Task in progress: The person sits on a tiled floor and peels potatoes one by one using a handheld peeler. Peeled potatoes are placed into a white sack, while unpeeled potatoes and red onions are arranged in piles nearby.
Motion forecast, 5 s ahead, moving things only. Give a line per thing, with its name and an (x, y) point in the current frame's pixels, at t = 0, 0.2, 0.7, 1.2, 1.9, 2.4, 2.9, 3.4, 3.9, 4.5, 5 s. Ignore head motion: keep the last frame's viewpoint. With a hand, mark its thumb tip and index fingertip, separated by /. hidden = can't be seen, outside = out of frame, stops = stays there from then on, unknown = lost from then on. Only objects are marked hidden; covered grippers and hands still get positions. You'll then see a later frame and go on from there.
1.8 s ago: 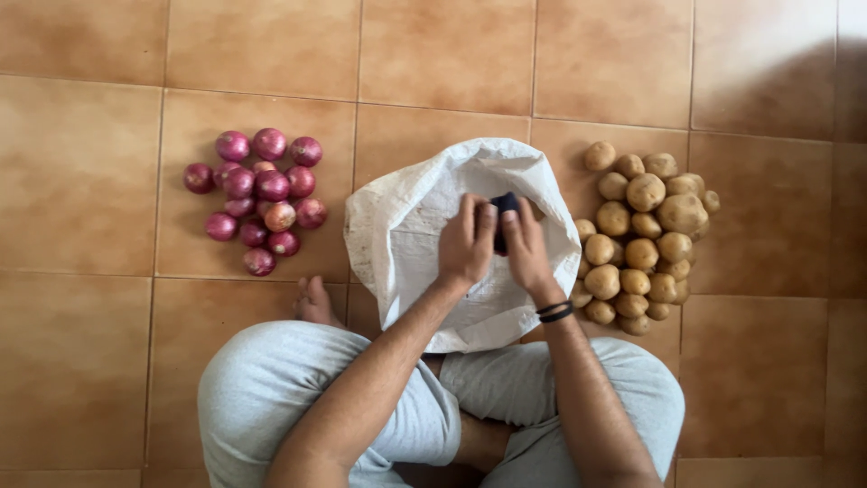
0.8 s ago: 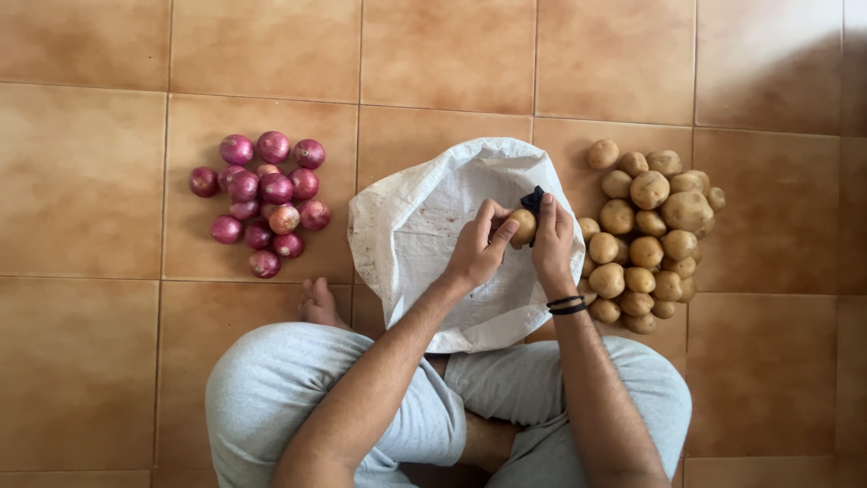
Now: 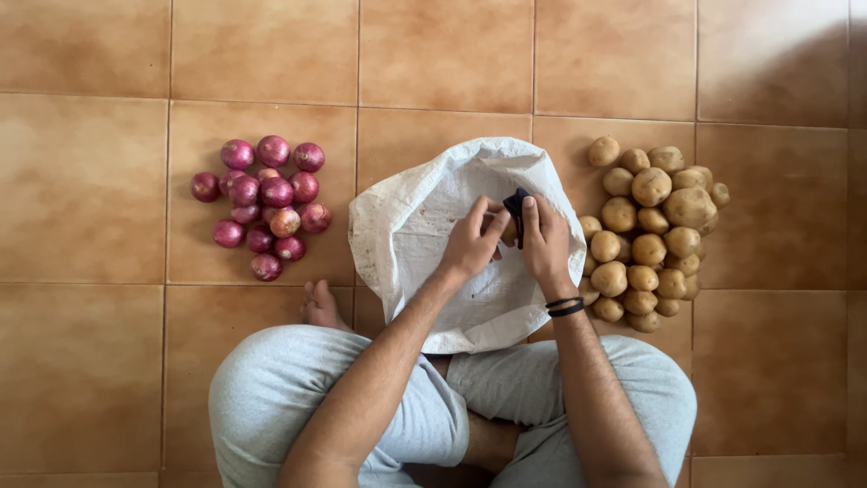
dark blue and red cloth: (516, 209) (516, 212) (513, 211) (527, 200) (538, 201) (536, 200) (626, 201) (582, 221) (607, 205) (594, 206) (541, 220)
small brown potato: (508, 228) (496, 222) (500, 225) (513, 229) (523, 224) (524, 227) (519, 236) (536, 235) stops
small brown potato: (604, 245) (604, 245) (604, 245) (604, 245) (604, 245) (604, 245) (604, 245) hidden hidden hidden (509, 223)
left hand: (507, 213)/(504, 216) (504, 209)/(498, 205) (506, 217)/(504, 210) (528, 237)/(513, 216) (527, 229)/(517, 214) (523, 226)/(517, 221) (518, 253)/(510, 227) (519, 266)/(534, 236) (519, 265)/(515, 224) (515, 261)/(510, 229) (517, 226)/(508, 213)
right hand: (530, 196)/(523, 215) (531, 196)/(520, 213) (521, 206)/(518, 207) (539, 198)/(531, 208) (553, 195)/(535, 204) (549, 193)/(539, 204) (662, 182)/(646, 173) (583, 233)/(583, 208) (597, 212)/(613, 195) (585, 215)/(601, 193) (539, 211)/(536, 200)

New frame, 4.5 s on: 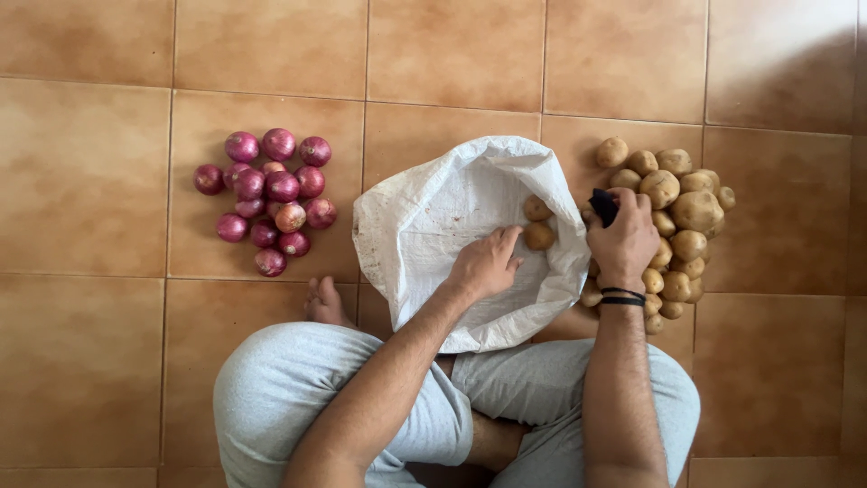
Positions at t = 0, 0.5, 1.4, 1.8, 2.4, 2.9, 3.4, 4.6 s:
dark blue and red cloth: (603, 206) (549, 219) (547, 220) (535, 216) (532, 213) (520, 209) (522, 204) (534, 203)
left hand: (519, 259)/(515, 227) (524, 225)/(515, 211) (531, 238)/(515, 209) (528, 238)/(513, 214) (532, 249)/(517, 224) (509, 211)/(502, 214) (515, 211)/(507, 225) (528, 218)/(512, 213)
right hand: (593, 214)/(611, 193) (547, 210)/(544, 198) (563, 196)/(540, 197) (540, 210)/(533, 200) (550, 199)/(538, 216) (529, 211)/(523, 195) (534, 203)/(525, 193) (558, 198)/(530, 212)

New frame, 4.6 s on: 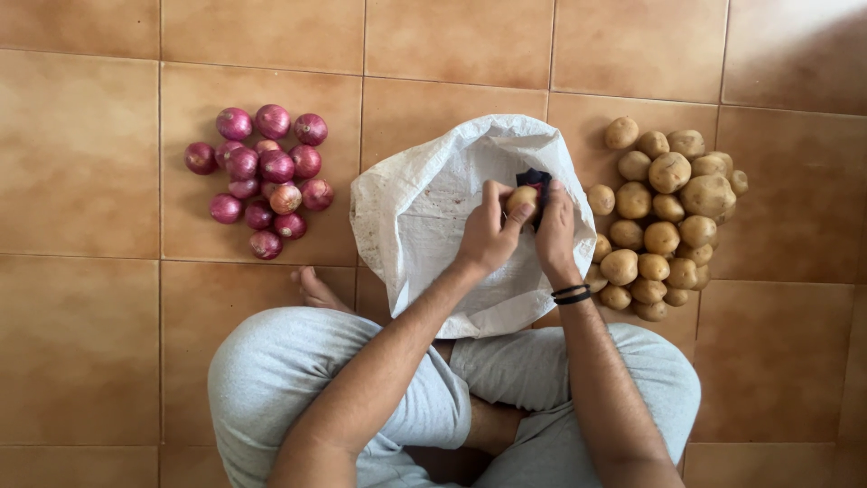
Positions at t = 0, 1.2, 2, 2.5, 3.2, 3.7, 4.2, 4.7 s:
dark blue and red cloth: (535, 187) (527, 187) (539, 183) (528, 182) (582, 186) (563, 190) (551, 195) (553, 192)
small brown potato: (523, 203) (516, 202) (526, 207) (516, 200) (516, 247) (534, 255) stops
left hand: (529, 203)/(512, 198) (522, 208)/(511, 201) (530, 207)/(515, 204) (520, 194)/(510, 201) (510, 246)/(507, 234) (521, 256)/(529, 238) (518, 234)/(522, 218) (518, 267)/(532, 237)
right hand: (560, 182)/(531, 196) (538, 183)/(530, 188) (560, 180)/(533, 183) (541, 185)/(525, 185) (608, 168)/(594, 196) (583, 169)/(577, 169) (573, 171)/(569, 174) (576, 169)/(573, 169)

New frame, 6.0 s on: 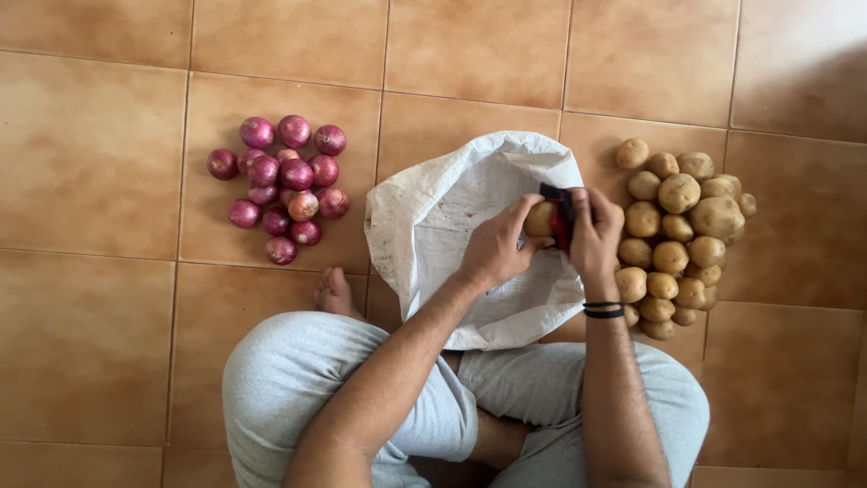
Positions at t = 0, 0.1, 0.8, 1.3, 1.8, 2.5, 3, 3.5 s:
dark blue and red cloth: (559, 214) (557, 216) (554, 210) (564, 202) (613, 226) (584, 268) (580, 313) (516, 317)
small brown potato: (540, 220) (538, 217) (545, 240) (543, 231) (530, 263) (544, 282) (562, 328) (562, 328)
left hand: (548, 240)/(537, 199) (546, 240)/(533, 200) (548, 259)/(540, 225) (549, 254)/(540, 212) (537, 278)/(525, 240) (523, 281)/(533, 248) (563, 334)/(556, 298) (505, 302)/(496, 288)
right hand: (578, 189)/(570, 200) (577, 190)/(563, 201) (568, 193)/(553, 214) (579, 191)/(561, 215) (652, 204)/(619, 219) (612, 255)/(593, 256) (609, 298)/(588, 293) (520, 327)/(517, 305)

